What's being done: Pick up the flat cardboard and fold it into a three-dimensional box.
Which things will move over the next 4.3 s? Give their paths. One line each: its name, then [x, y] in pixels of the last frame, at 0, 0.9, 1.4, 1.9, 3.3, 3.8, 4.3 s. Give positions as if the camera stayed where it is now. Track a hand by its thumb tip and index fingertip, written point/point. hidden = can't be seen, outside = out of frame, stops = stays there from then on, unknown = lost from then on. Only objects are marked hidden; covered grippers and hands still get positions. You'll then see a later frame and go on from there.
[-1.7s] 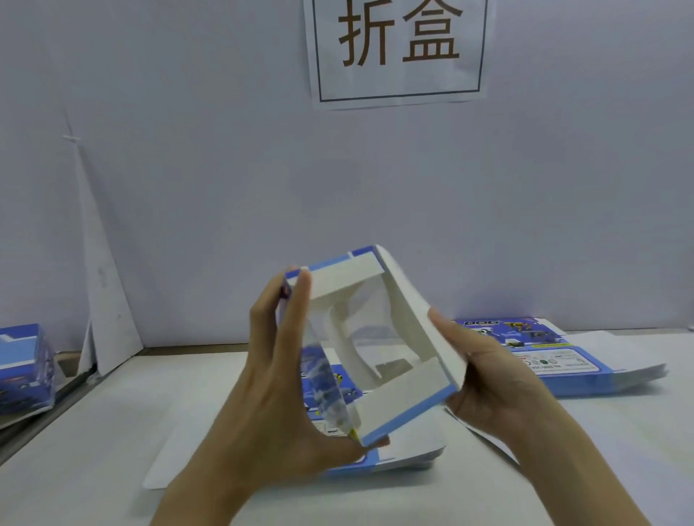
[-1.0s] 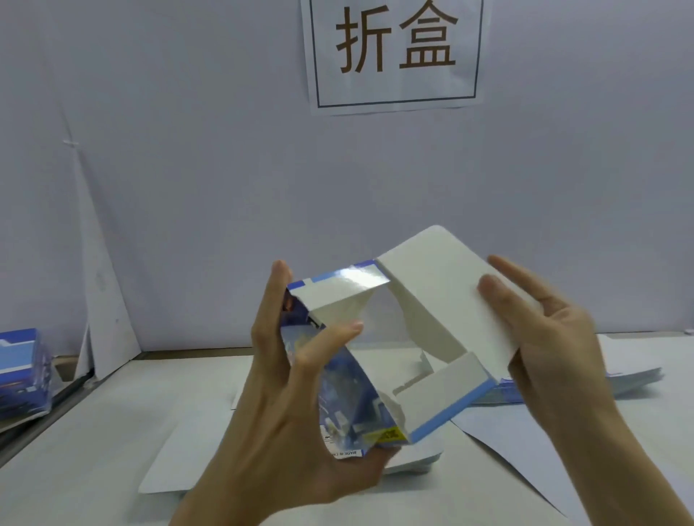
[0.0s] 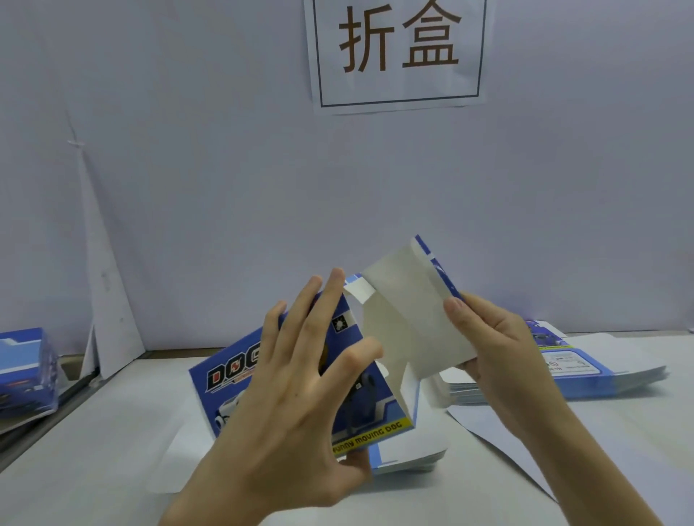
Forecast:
blue robot dog cardboard box: [325, 363] [324, 358] [318, 361] [367, 423] [358, 383] [331, 352] [358, 359]
left hand: [381, 446]/[380, 351] [367, 425]/[368, 356] [370, 419]/[372, 331] [326, 349]/[317, 290] [335, 382]/[323, 307] [297, 313]/[272, 296] [295, 363]/[295, 345]
right hand: [445, 302]/[418, 307] [406, 322]/[371, 282] [372, 356]/[353, 284] [446, 310]/[420, 288] [401, 346]/[435, 233] [405, 373]/[389, 320] [421, 338]/[412, 344]

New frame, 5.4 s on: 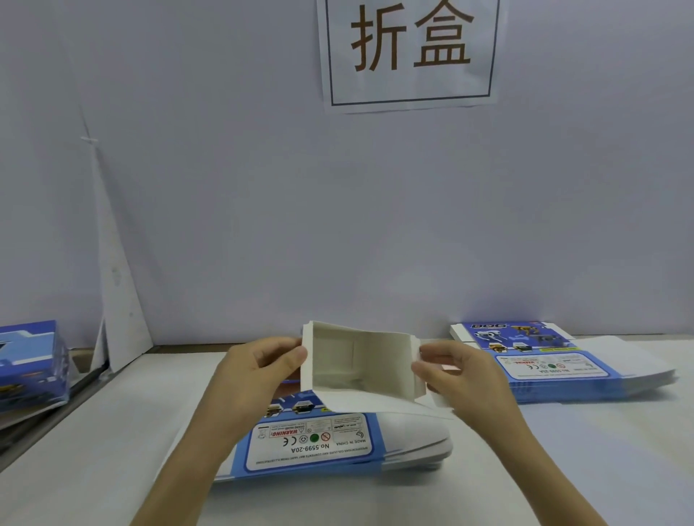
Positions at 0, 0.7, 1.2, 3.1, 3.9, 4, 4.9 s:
blue robot dog cardboard box: [361, 367] [358, 361] [358, 355] [349, 348] [334, 363] [336, 363] [341, 344]
left hand: [301, 343]/[312, 342] [284, 340]/[300, 330] [302, 352]/[313, 349] [363, 429]/[335, 293] [361, 433]/[343, 300] [361, 432]/[343, 297] [362, 356]/[266, 277]
right hand: [410, 363]/[416, 348] [417, 360]/[417, 348] [409, 362]/[398, 357] [424, 337]/[410, 341] [466, 310]/[437, 299] [459, 310]/[440, 303] [334, 411]/[364, 315]

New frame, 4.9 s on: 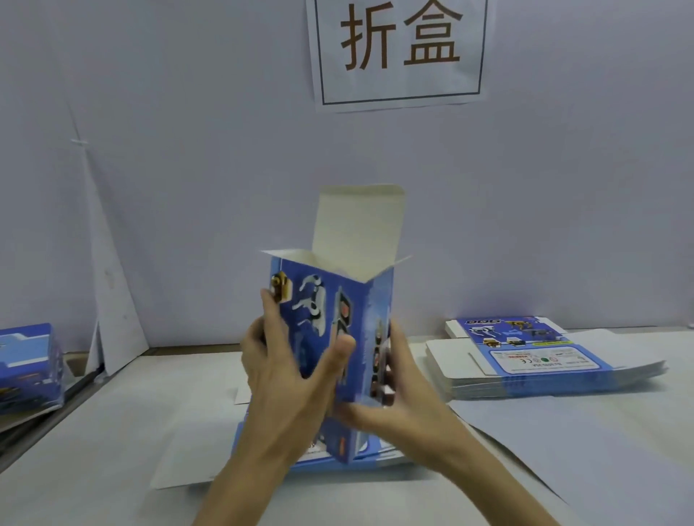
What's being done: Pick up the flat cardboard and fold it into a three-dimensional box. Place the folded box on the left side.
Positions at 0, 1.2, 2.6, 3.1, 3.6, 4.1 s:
blue robot dog cardboard box: [331, 342] [343, 335] [23, 212] outside stops
blue robot dog cardboard box: [309, 434] [309, 434] [309, 434] [309, 434] [293, 429] [289, 292]
left hand: [352, 353]/[258, 277] [311, 331]/[318, 367] [37, 252]/[81, 257] [327, 458]/[323, 405] [304, 430]/[323, 402] [266, 290]/[266, 302]
right hand: [327, 408]/[356, 312] [374, 352]/[386, 308] [332, 475]/[328, 397] [340, 466]/[331, 410] [356, 408]/[350, 391] [423, 296]/[447, 265]

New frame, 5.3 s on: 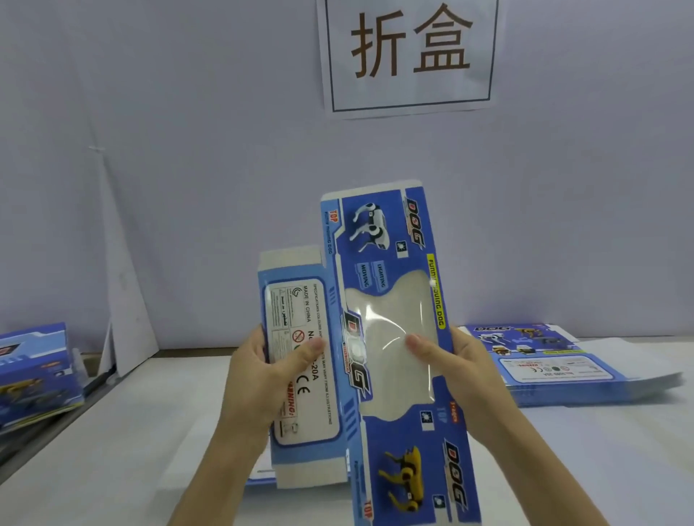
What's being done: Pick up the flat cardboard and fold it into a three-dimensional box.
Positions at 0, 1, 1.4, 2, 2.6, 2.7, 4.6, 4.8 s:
blue robot dog cardboard box: [374, 358] [349, 334] [354, 330] [389, 341] [390, 342] [385, 348] hidden [360, 336]
left hand: [319, 345]/[301, 323] [305, 325]/[302, 299] [355, 377]/[300, 285] [368, 400]/[346, 290] [359, 343]/[323, 283] [317, 274]/[340, 283] unknown
right hand: [411, 337]/[405, 331] [400, 329]/[427, 261] [470, 279]/[405, 293] [418, 329]/[405, 331] [458, 341]/[454, 368] [459, 341]/[454, 368] unknown

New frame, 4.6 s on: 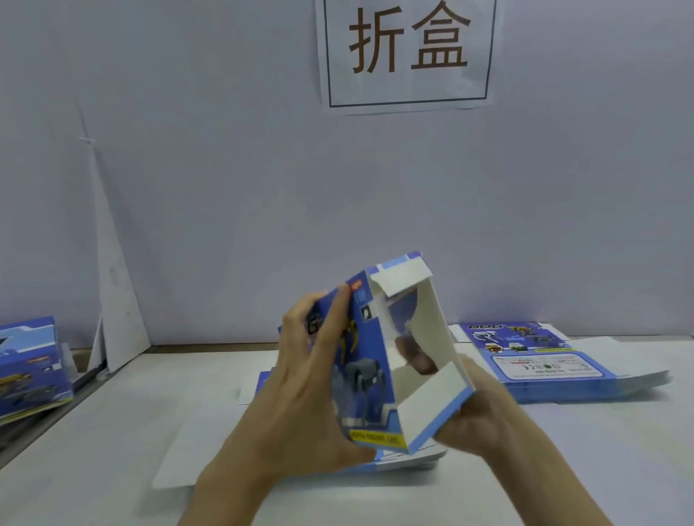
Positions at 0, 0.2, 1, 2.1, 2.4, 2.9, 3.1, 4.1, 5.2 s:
blue robot dog cardboard box: hidden [355, 332] [331, 354] [329, 353] [327, 367] [318, 364] [319, 364] [379, 415] [379, 361]

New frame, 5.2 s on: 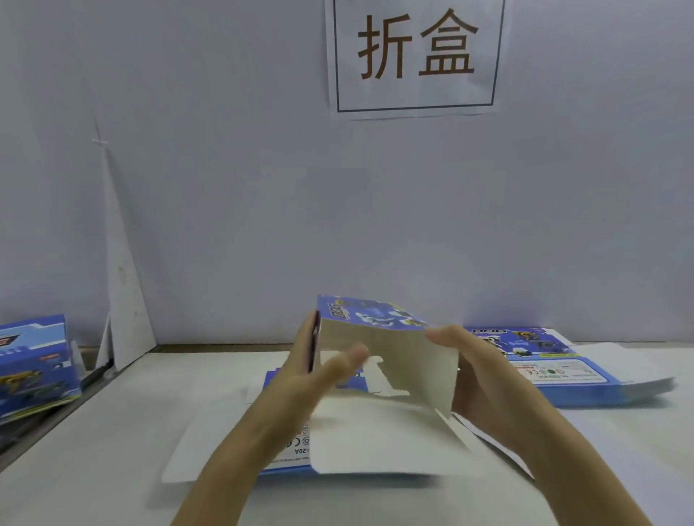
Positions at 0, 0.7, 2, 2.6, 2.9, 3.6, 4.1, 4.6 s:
blue robot dog cardboard box: [385, 363] [362, 346] [350, 363] [350, 347] [355, 346] [335, 361] [335, 356] [344, 333]
left hand: [367, 342]/[366, 316] [311, 320]/[310, 315] [335, 399]/[327, 371] [351, 427]/[323, 289] [365, 429]/[321, 286] [369, 426]/[337, 295] [371, 418]/[335, 294] [364, 330]/[269, 289]
right hand: [414, 355]/[394, 359] [420, 335]/[409, 329] [416, 352]/[412, 339] [448, 327]/[432, 328] [413, 340]/[391, 352] [470, 302]/[451, 294] [454, 314]/[438, 308] [347, 399]/[385, 295]

